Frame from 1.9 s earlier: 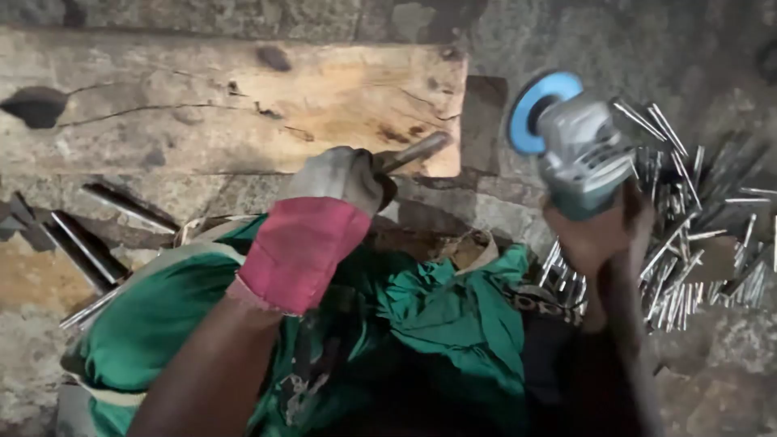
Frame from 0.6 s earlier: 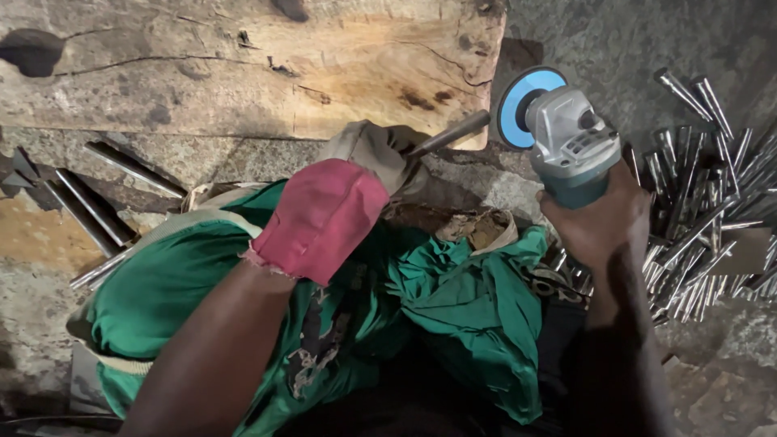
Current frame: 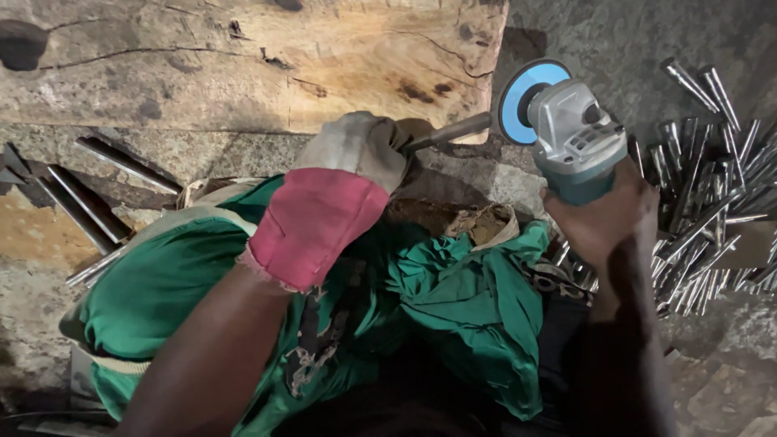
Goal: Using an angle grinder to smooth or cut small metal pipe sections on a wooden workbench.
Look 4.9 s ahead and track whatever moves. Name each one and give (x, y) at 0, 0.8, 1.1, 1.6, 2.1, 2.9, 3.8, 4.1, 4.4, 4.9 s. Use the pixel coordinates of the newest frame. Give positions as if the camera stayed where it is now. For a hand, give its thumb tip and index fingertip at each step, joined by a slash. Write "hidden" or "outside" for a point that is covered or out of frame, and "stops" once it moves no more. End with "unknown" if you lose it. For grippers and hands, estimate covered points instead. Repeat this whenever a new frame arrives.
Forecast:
angle grinder with blue disc: (572, 132) (561, 130) (541, 135) (549, 124) (518, 137) (535, 133) (547, 132) (522, 136) (500, 142) (526, 132)
short metal pipe: (444, 134) (445, 136) (442, 142) (442, 135) (428, 140) (439, 137) (445, 134) (435, 139) (423, 146) (436, 140)
left hand: (391, 141)/(384, 136) (400, 138)/(401, 137) (408, 154)/(409, 149) (404, 148)/(403, 145) (402, 138)/(398, 148) (401, 141)/(400, 140) (394, 138)/(385, 142) (397, 147)/(394, 148) stops
right hand: (549, 195)/(593, 156) (542, 190)/(586, 151) (521, 190)/(566, 147) (525, 179)/(572, 145) (505, 192)/(542, 140) (521, 186)/(565, 141) (533, 189)/(572, 147) (514, 195)/(556, 154) (500, 206)/(546, 155) (514, 192)/(556, 151)

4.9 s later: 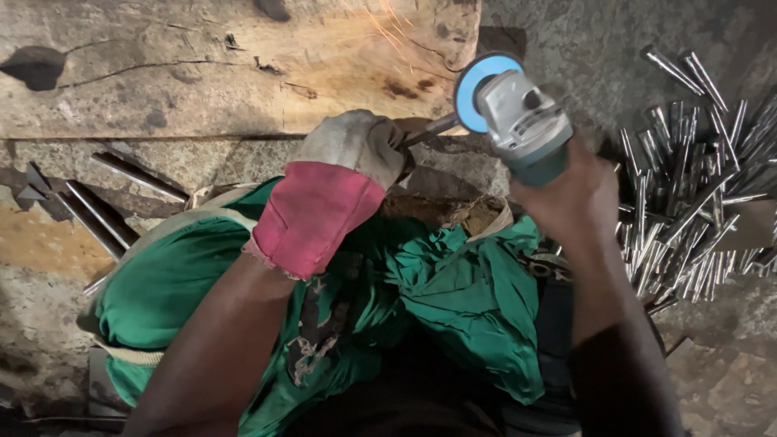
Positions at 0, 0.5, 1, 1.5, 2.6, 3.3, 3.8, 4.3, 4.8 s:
angle grinder with blue disc: (522, 119) (525, 118) (490, 132) (510, 120) (544, 102) (520, 115) (532, 111) (494, 128) (565, 99)
short metal pipe: (429, 131) (428, 130) (413, 137) (424, 130) (439, 121) (428, 122) (428, 116) (405, 125) (410, 117)
left hand: (389, 140)/(391, 137) (393, 139)/(385, 140) (393, 142)/(391, 136) (395, 142)/(393, 137) (394, 134)/(393, 135) (377, 124)/(382, 121) (374, 116)/(375, 120) (372, 122)/(374, 128) (376, 136)/(368, 129)
right hand: (514, 180)/(554, 137) (518, 178)/(556, 133) (494, 192)/(533, 141) (510, 185)/(557, 132) (530, 165)/(573, 124) (517, 179)/(561, 126) (523, 170)/(562, 128) (492, 185)/(524, 130) (550, 166)/(590, 121)

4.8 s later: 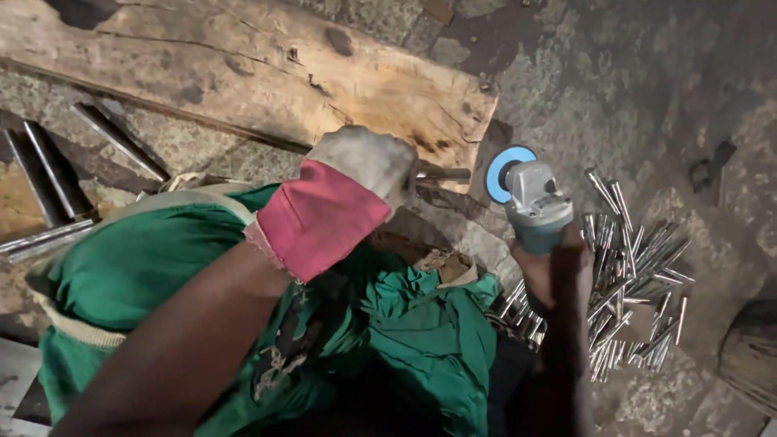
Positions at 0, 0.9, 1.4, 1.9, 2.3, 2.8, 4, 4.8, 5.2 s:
angle grinder with blue disc: (534, 197) (496, 191) (503, 188) (521, 187) (514, 191) (491, 193) (504, 197) (533, 192) (501, 197)
short metal pipe: (438, 176) (430, 172) (435, 168) (444, 170) (439, 170) (428, 171) (436, 173) (452, 173) (456, 179)
left hand: (404, 182)/(396, 174) (397, 180)/(399, 176) (412, 180)/(418, 179) (404, 181)/(406, 171) (409, 163)/(405, 167) (407, 174)/(408, 177) (398, 180)/(402, 176) (407, 187)/(405, 176) (354, 164)/(389, 161)
right hand: (514, 244)/(547, 217) (479, 237)/(510, 207) (484, 237)/(520, 208) (499, 235)/(536, 206) (491, 235)/(526, 209) (477, 242)/(517, 206) (488, 243)/(524, 212) (511, 240)/(547, 215) (486, 245)/(522, 215)

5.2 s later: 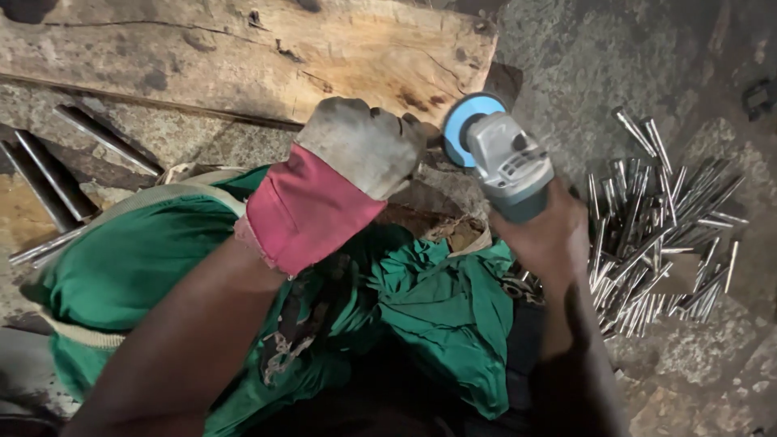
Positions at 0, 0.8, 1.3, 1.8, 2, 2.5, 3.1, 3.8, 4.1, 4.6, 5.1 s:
angle grinder with blue disc: (506, 157) (507, 160) (488, 163) (510, 151) (495, 154) (533, 151) (529, 172) (529, 171) (523, 166) (519, 176) (516, 142)
short metal pipe: (432, 142) (438, 145) (433, 143) (445, 137) (433, 137) (442, 130) (441, 132) (438, 129) (437, 131) (440, 127) (431, 132)
left hand: (313, 136)/(354, 128) (407, 174)/(400, 155) (413, 179)/(419, 152) (401, 154)/(396, 142) (398, 151)/(394, 140) (399, 154)/(387, 148) (378, 158)/(385, 142) (381, 157)/(389, 138) (345, 176)/(379, 140) (377, 146)/(380, 134) (381, 155)/(383, 148)
right hand: (491, 211)/(531, 175) (491, 211)/(531, 158) (485, 216)/(527, 169) (499, 203)/(539, 163) (488, 209)/(529, 161) (521, 202)/(559, 157) (515, 224)/(550, 183) (511, 222)/(543, 189) (508, 218)/(542, 183) (511, 231)/(546, 196) (499, 200)/(534, 161)

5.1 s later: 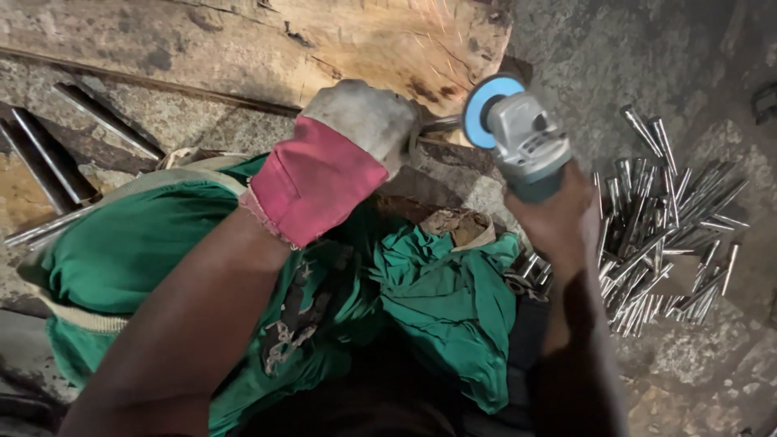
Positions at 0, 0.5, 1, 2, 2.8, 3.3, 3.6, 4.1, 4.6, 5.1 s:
angle grinder with blue disc: (526, 137) (532, 137) (519, 143) (514, 152) (495, 154) (489, 152) (529, 144) (544, 142) (479, 156) (504, 152)
short metal pipe: (441, 125) (446, 126) (438, 126) (449, 132) (431, 134) (432, 133) (446, 126) (449, 131) (425, 143) (436, 143)
left hand: (389, 148)/(391, 141) (387, 136)/(395, 122) (397, 144)/(402, 142) (400, 141)/(418, 115) (413, 144)/(399, 146) (405, 130)/(391, 140) (398, 131)/(383, 138) (397, 124)/(375, 130) (414, 142)/(393, 148) (399, 146)/(384, 154)
right hand: (507, 195)/(544, 157) (510, 191)/(547, 156) (502, 195)/(537, 160) (503, 199)/(539, 155) (489, 207)/(533, 149) (486, 208)/(533, 158) (509, 195)/(551, 158) (525, 190)/(562, 163) (479, 210)/(523, 170) (496, 203)/(541, 170)

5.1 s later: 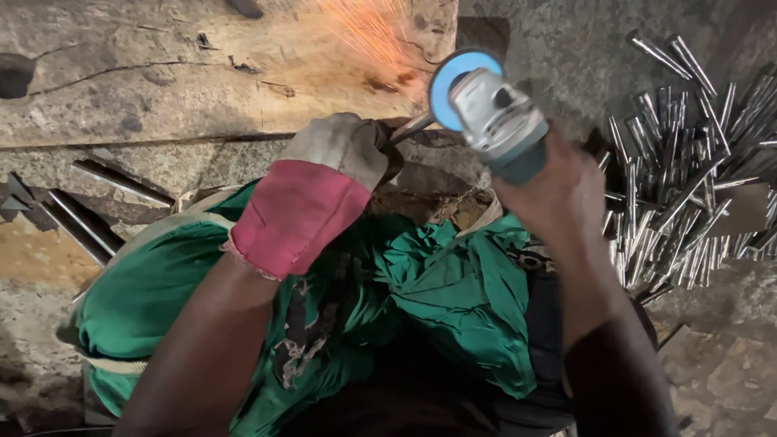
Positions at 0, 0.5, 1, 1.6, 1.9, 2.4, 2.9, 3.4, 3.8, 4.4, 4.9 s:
angle grinder with blue disc: (497, 115) (514, 102) (503, 104) (499, 104) (481, 117) (503, 101) (511, 103) (485, 118) (473, 131) (480, 118) (512, 90)
short metal pipe: (410, 127) (415, 121) (413, 124) (416, 124) (406, 129) (416, 124) (417, 125) (408, 134) (403, 142) (406, 135) (418, 119)
left hand: (371, 141)/(361, 152) (367, 135)/(359, 152) (367, 131)/(360, 149) (369, 136)/(363, 144) (370, 134)/(362, 141) (363, 135)/(358, 143) (387, 159)/(374, 160) (379, 162)/(366, 159) (384, 154)/(372, 161) (362, 184)/(376, 161) (362, 136)/(360, 143)
right hand: (500, 173)/(544, 125) (512, 160)/(552, 118) (502, 164)/(541, 117) (492, 163)/(540, 115) (490, 174)/(533, 120) (503, 164)/(548, 106) (505, 166)/(547, 121) (483, 176)/(528, 126) (481, 191)/(527, 133) (484, 178)/(531, 118) (504, 152)/(544, 110)

